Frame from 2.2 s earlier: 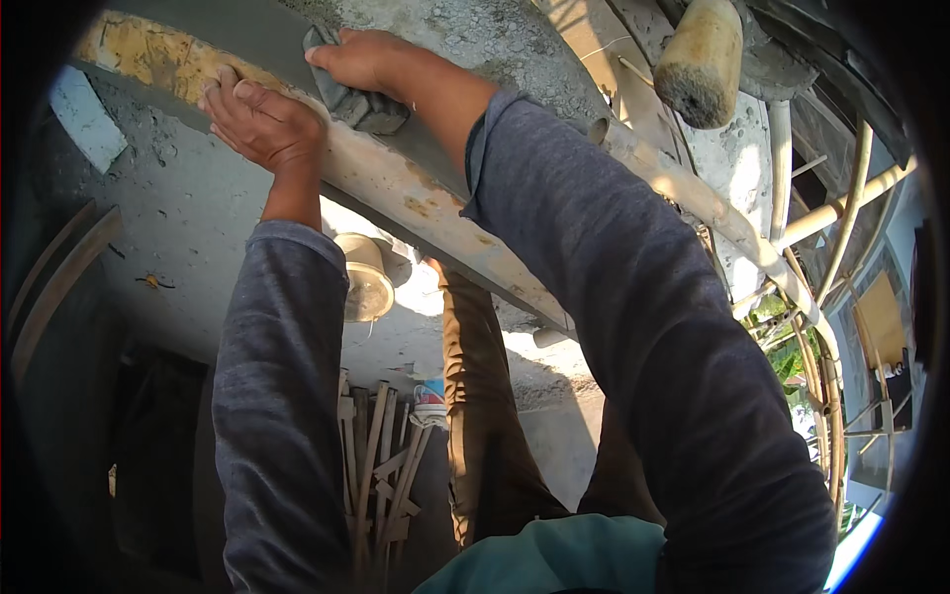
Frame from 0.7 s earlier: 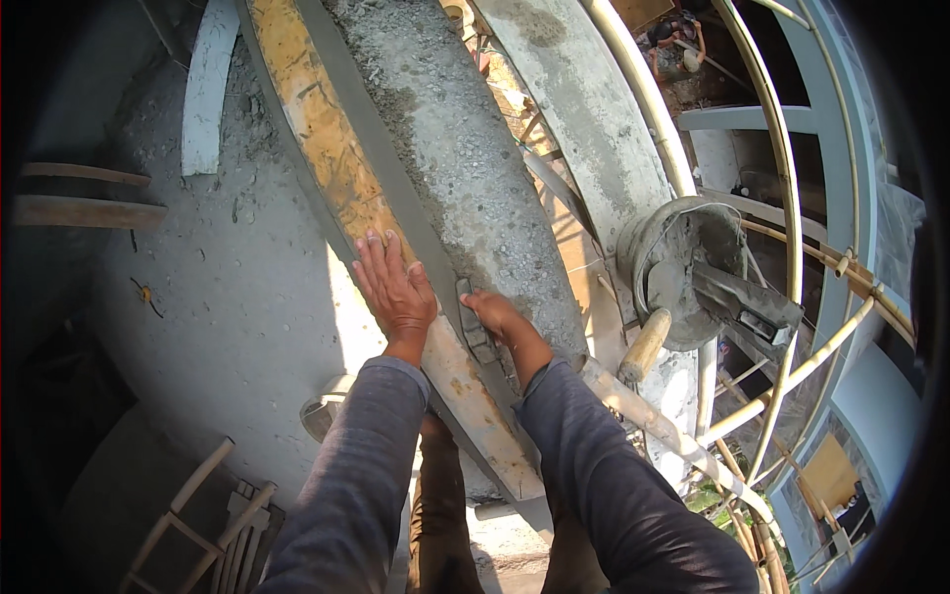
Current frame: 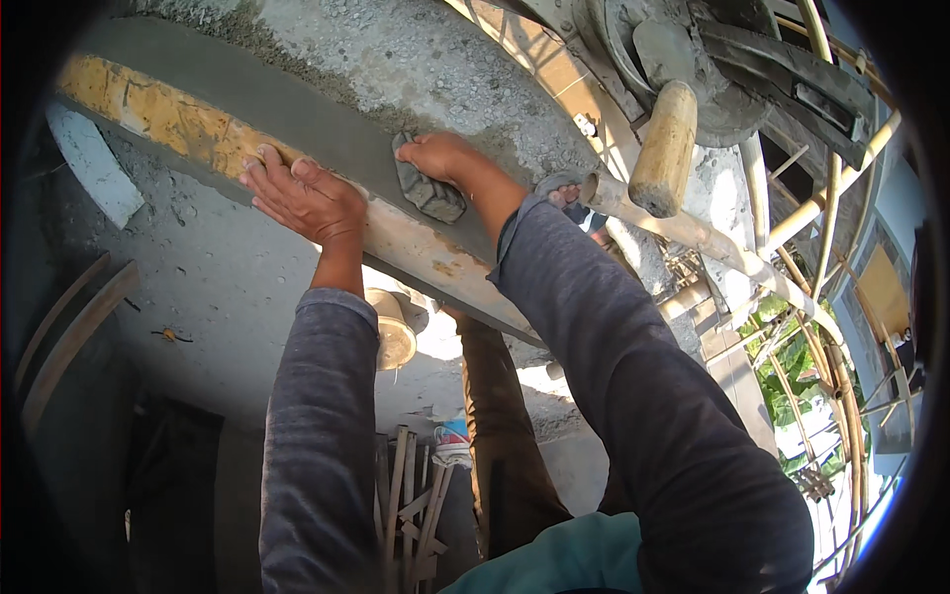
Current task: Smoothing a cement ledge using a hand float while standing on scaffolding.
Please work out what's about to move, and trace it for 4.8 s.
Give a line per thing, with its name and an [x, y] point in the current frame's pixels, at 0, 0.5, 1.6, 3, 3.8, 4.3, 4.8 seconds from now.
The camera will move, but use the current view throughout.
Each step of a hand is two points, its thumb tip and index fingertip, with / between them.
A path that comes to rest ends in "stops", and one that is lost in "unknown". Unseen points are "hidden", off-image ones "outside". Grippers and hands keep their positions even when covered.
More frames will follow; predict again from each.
gray rectangular hand float: [427, 183] [388, 179] [549, 291] [509, 224] [665, 370] [616, 312] [592, 324]
left hand: [300, 155]/[266, 144] [298, 154]/[270, 138] [282, 153]/[256, 139] [291, 147]/[286, 149] [300, 121]/[263, 118] [292, 120]/[268, 116] [169, 139]/[170, 146]
right hand: [399, 154]/[414, 145] [367, 150]/[382, 124] [533, 270]/[542, 248] [492, 203]/[485, 181] [689, 378]/[677, 330] [614, 296]/[617, 278] [579, 309]/[586, 293]

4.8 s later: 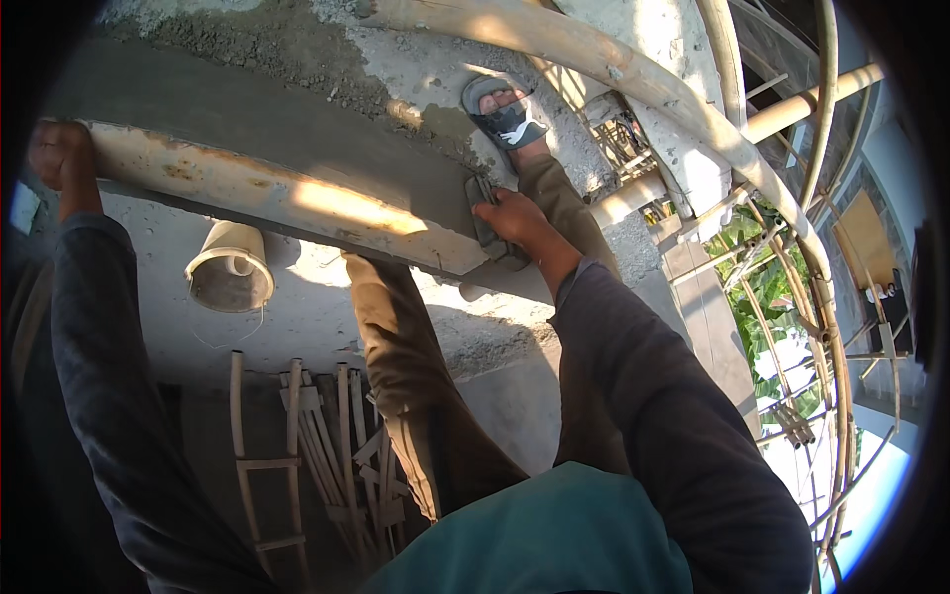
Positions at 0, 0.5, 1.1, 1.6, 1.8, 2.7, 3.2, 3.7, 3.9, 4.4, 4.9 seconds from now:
gray rectangular hand float: [493, 221] [461, 192] [442, 175] [457, 180] [432, 196] [419, 213] [424, 202] [496, 146] [496, 136] [544, 218] [508, 173]
wooden-handled trowel: outside outside outside outside outside hidden hidden [248, 71] [358, 170] [213, 137] hidden
right hand: [465, 200]/[486, 180] [446, 166]/[467, 158] [415, 160]/[444, 139] [461, 162]/[473, 128] [432, 171]/[437, 134] [431, 183]/[421, 143] [435, 176]/[423, 135] [582, 139]/[478, 82] [572, 136]/[467, 91] [624, 179]/[471, 124] [598, 153]/[459, 96]

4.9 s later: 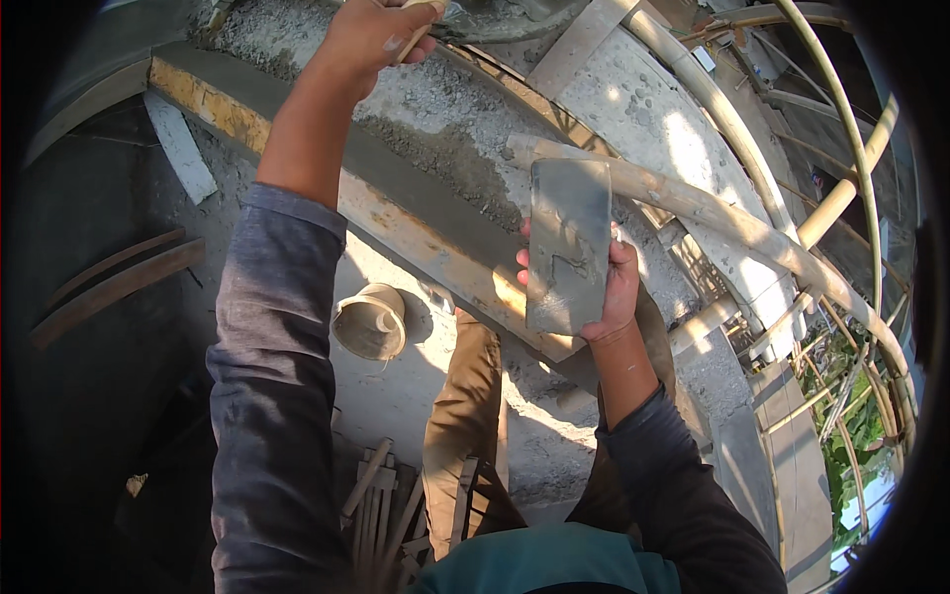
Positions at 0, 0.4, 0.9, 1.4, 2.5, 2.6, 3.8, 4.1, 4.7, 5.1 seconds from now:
gray rectangular hand float: [568, 247] [553, 279] [587, 295] [469, 226] [595, 299] [594, 299] [413, 185] [423, 195] [457, 205] [525, 269]
wooden-handled trowel: [422, 18] [382, 49] hidden hidden hidden hidden hidden hidden hidden hidden
left hand: outside/[426, 4] [328, 143]/[308, 149] [340, 163]/[321, 162] [351, 157]/[325, 160] [351, 156]/[323, 160] [351, 155]/[324, 159] [349, 164]/[327, 162] [343, 167]/[331, 158] [322, 160]/[314, 158] [304, 155]/[300, 162]
right hand: [615, 233]/[546, 205] [582, 263]/[558, 243] [581, 280]/[584, 275] [467, 206]/[468, 215] [589, 274]/[589, 281] [586, 275]/[587, 283] [406, 166]/[411, 168] [433, 206]/[420, 177] [443, 192]/[458, 164] [494, 243]/[516, 230]

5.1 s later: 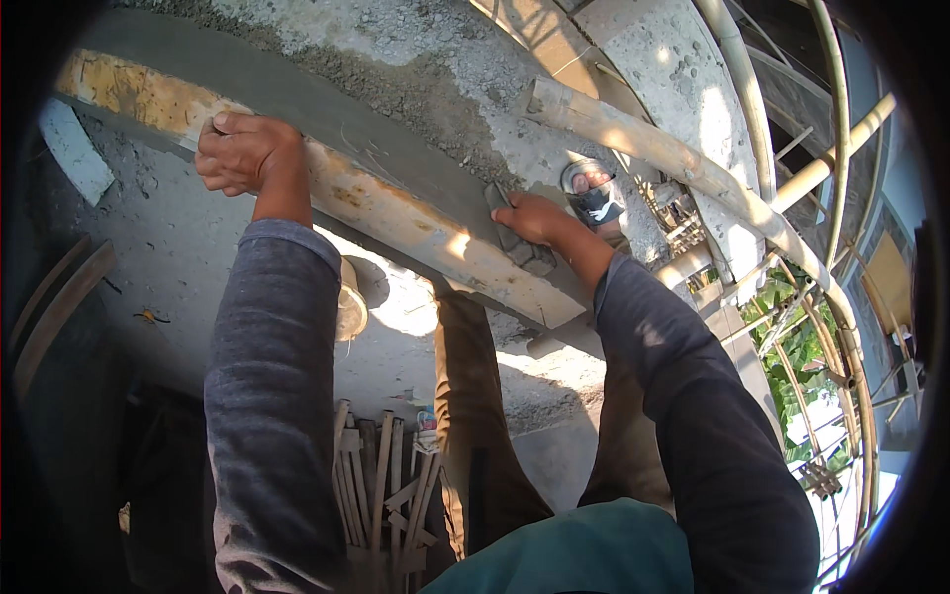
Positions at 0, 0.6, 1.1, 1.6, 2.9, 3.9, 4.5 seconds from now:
gray rectangular hand float: [518, 232] [429, 170] [433, 158] [401, 137] [375, 118] [418, 154] [307, 82]
left hand: [221, 114]/[215, 123] [226, 113]/[227, 119] [229, 105]/[227, 114] [231, 105]/[226, 117] [221, 112]/[224, 126] [156, 79]/[155, 94] [167, 75]/[166, 91]
right hand: [482, 204]/[500, 183] [399, 153]/[418, 126] [410, 130]/[428, 127] [381, 100]/[386, 116] [374, 101]/[372, 89] [387, 116]/[387, 128] [313, 88]/[307, 56]

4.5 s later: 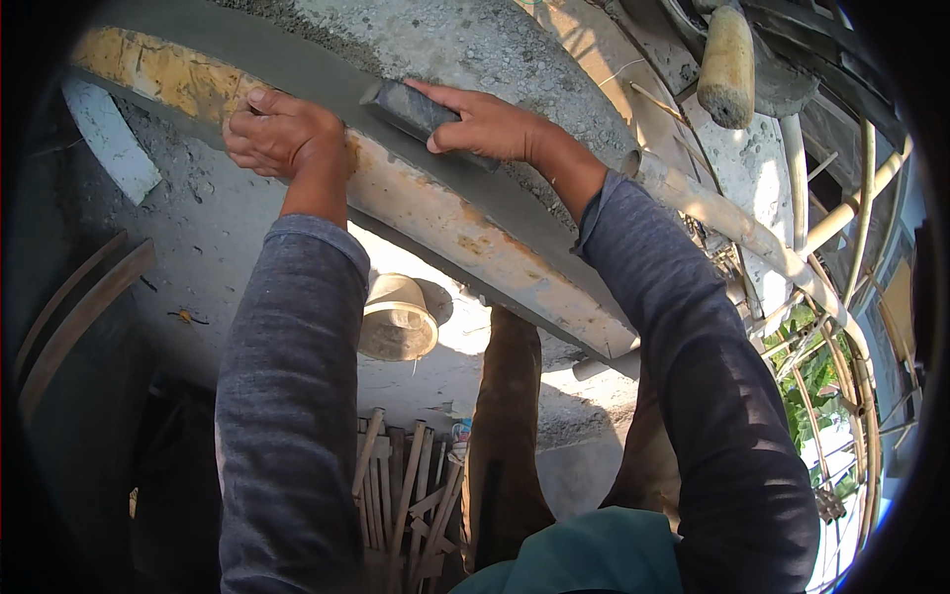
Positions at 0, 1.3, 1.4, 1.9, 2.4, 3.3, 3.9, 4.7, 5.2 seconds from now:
gray rectangular hand float: [427, 122] [491, 167] [438, 121] [626, 313] [584, 261] [381, 333] [428, 307] [567, 232] [389, 118]
left hand: [257, 84]/[249, 101] [256, 83]/[247, 105] [258, 78]/[249, 99] [250, 83]/[238, 107] [243, 133]/[237, 137] [589, 357]/[607, 329] [601, 367]/[618, 343] [291, 140]/[260, 137] [289, 100]/[282, 96]
right hand: [442, 133]/[420, 91] [485, 158]/[491, 116] [418, 112]/[439, 77] [602, 282]/[618, 268] [558, 252]/[566, 221] [390, 334]/[376, 314] [399, 335]/[384, 308] [558, 239]/[573, 168] [357, 95]/[374, 68]

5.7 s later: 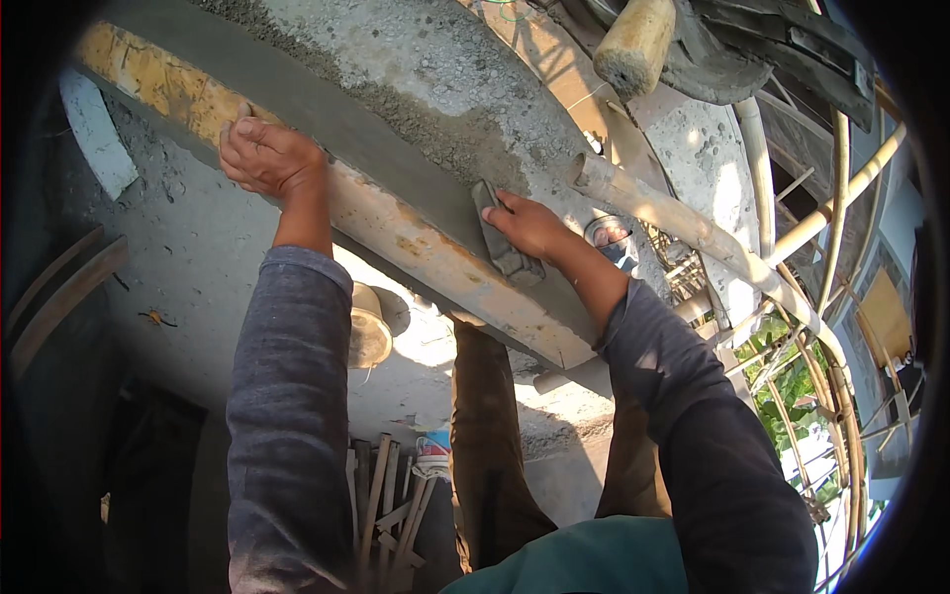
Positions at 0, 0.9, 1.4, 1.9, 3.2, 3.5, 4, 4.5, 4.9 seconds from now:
gray rectangular hand float: [506, 235] [382, 120] [490, 231] [456, 195] [424, 207] [591, 334] [597, 330] [345, 343] [347, 306]
left hand: [245, 114]/[249, 101] [266, 91]/[261, 84] [258, 103]/[252, 101] [256, 103]/[251, 101] [243, 95]/[241, 99] [233, 97]/[230, 102] [245, 147]/[236, 140] [564, 388]/[558, 360] [513, 391]/[520, 354]
right hand: [485, 209]/[500, 189] [367, 93]/[380, 74] [456, 188]/[462, 202] [421, 170]/[441, 149] [428, 189]/[436, 163] [573, 311]/[585, 297] [611, 323]/[595, 284] [367, 357]/[348, 339] [359, 309]/[342, 305]

